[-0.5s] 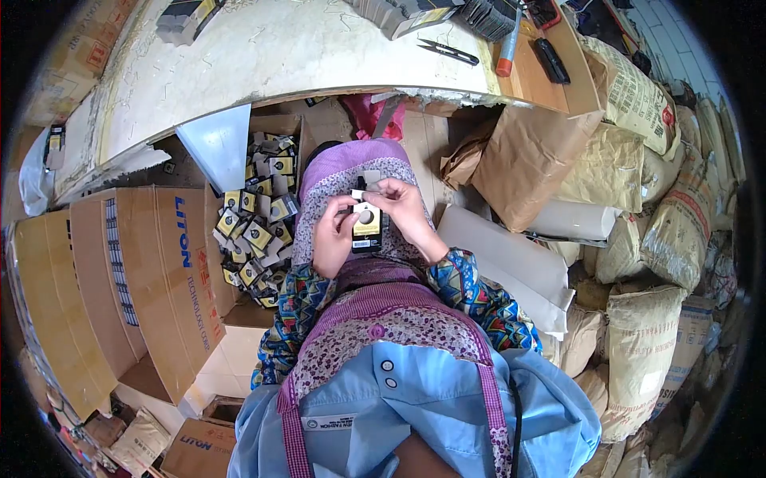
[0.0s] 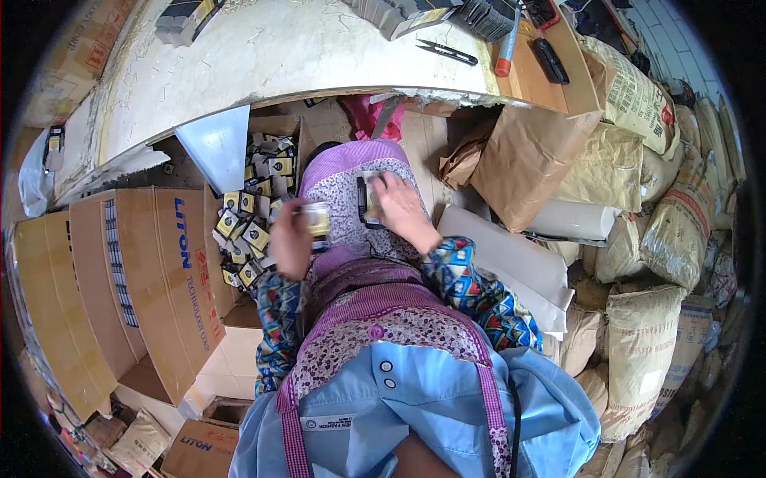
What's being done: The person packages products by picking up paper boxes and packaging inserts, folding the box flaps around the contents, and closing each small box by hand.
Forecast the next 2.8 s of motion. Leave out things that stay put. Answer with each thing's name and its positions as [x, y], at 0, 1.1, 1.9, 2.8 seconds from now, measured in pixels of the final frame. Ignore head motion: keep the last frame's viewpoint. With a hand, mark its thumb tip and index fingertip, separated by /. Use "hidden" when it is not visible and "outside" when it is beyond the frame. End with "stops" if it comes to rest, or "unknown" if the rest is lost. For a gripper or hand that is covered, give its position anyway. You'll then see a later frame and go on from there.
small black and yellow paper box: [370, 200] [364, 223] [297, 225] hidden
left hand: [315, 222]/[311, 206] [348, 211]/[350, 199] [281, 220]/[280, 206] [252, 312]/[237, 322]
right hand: [370, 201]/[372, 192] [379, 191]/[374, 180] [358, 206]/[353, 198] [331, 225]/[332, 219]

